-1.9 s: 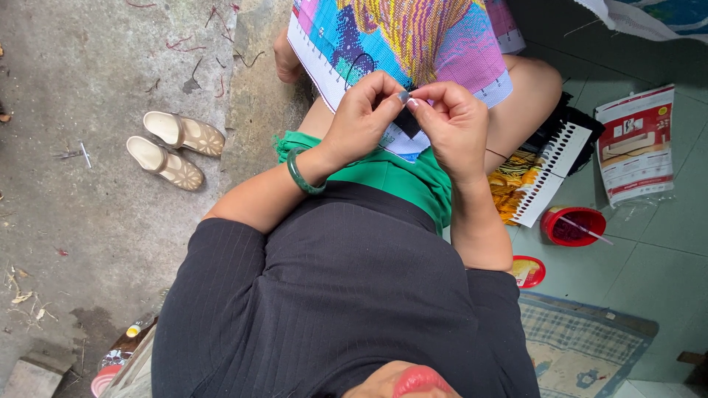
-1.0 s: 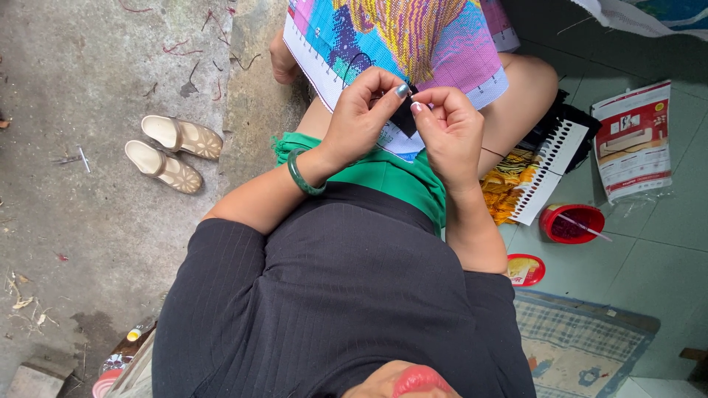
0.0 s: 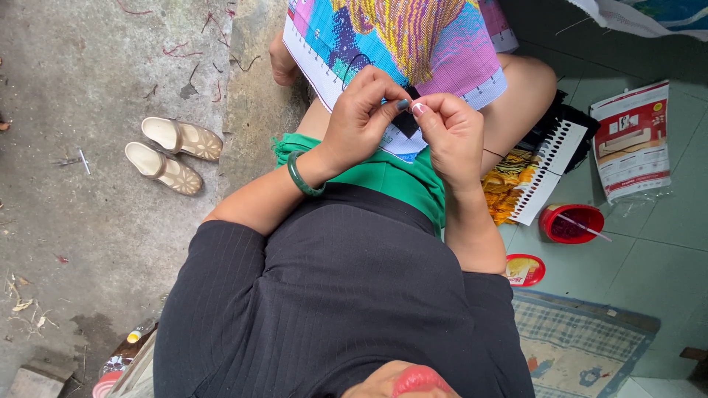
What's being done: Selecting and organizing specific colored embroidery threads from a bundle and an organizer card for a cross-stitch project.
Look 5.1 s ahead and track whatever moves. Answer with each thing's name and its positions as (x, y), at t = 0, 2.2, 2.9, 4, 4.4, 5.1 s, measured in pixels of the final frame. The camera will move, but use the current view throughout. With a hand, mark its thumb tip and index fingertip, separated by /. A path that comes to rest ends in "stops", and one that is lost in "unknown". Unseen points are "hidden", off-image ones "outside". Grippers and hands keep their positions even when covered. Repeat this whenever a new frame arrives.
black embroidery thread: (363, 56) (389, 174) (327, 84) stops
left hand: (402, 99)/(408, 101) outside/(372, 4) (428, 66)/(420, 76) (427, 68)/(422, 75) (426, 66)/(423, 75) (428, 76)/(424, 84)
right hand: (417, 104)/(413, 107) (563, 82)/(560, 82) (449, 73)/(447, 63) (438, 78)/(438, 78) (426, 87)/(429, 90) (445, 78)/(438, 74)

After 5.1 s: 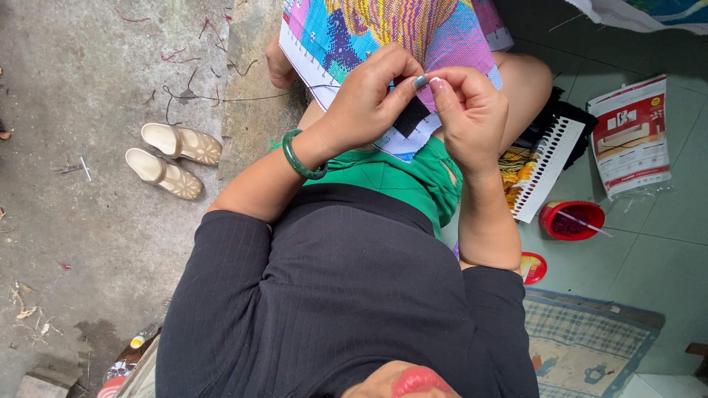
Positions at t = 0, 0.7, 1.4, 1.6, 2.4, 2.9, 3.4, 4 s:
black embroidery thread: (321, 86) (321, 88) (383, 172) (383, 172) (384, 172) (336, 41) stops
embroidery needle: hidden (436, 82) hidden hidden hidden (438, 65) hidden hidden
left hand: (419, 79)/(415, 87) (417, 88)/(417, 92) (232, 65)/(240, 60) (89, 73)/(93, 71) (411, 46)/(409, 53) (423, 73)/(421, 78) (421, 83)/(423, 88) (418, 85)/(421, 92)
right hand: (437, 80)/(430, 76) (459, 72)/(453, 79) outside/(693, 147) unknown

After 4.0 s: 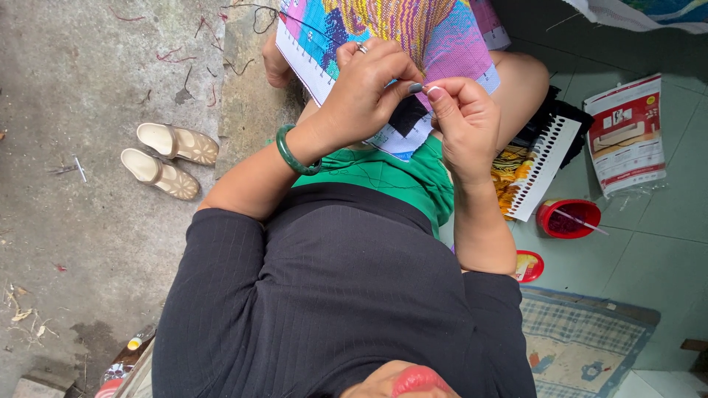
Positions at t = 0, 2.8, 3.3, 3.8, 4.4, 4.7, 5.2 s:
black embroidery thread: (325, 36) (645, 172) (417, 192) (428, 104) (433, 120) (434, 120) (382, 180)
right hand: (433, 87)/(428, 90) outside (619, 84)/(591, 83) (492, 100)/(460, 77) (478, 117)/(449, 94) (479, 119)/(449, 95) (431, 104)/(432, 77)

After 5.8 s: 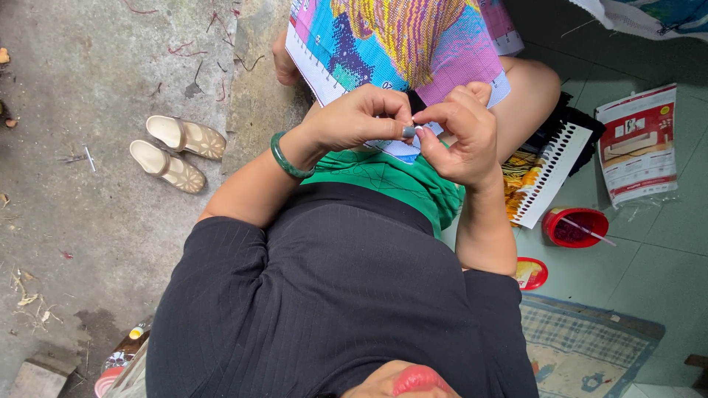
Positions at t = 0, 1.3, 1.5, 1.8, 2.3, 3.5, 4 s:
left hand: (410, 136)/(403, 141) (413, 133)/(403, 138) (412, 134)/(408, 139) (413, 121)/(412, 125) (411, 110)/(407, 119) (414, 123)/(409, 126) (417, 108)/(412, 114)
right hand: (414, 127)/(412, 118) (417, 122)/(416, 121) (422, 120)/(420, 121) (444, 111)/(440, 101) (418, 115)/(420, 100) (427, 111)/(423, 114) (432, 104)/(427, 87)

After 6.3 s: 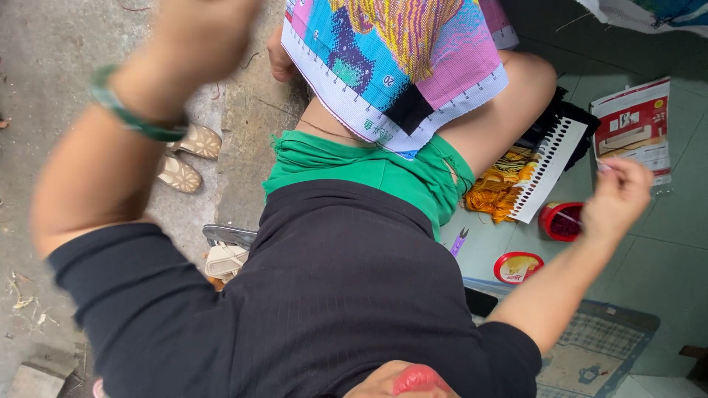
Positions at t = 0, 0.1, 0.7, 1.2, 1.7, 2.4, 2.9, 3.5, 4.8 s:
black embroidery thread: (332, 134) (341, 136) (337, 70) (463, 101) (445, 93) (329, 82) stops
embroidery needle: hidden (424, 15) hidden hidden hidden hidden hidden (422, 108) (419, 104)
right hand: (603, 170)/(605, 165) (563, 143)/(560, 143) (464, 92)/(468, 78) (491, 98)/(487, 90) (500, 102)/(497, 94) (450, 116)/(451, 110) (437, 118)/(457, 111) (422, 114)/(425, 112) (421, 111)/(424, 113)

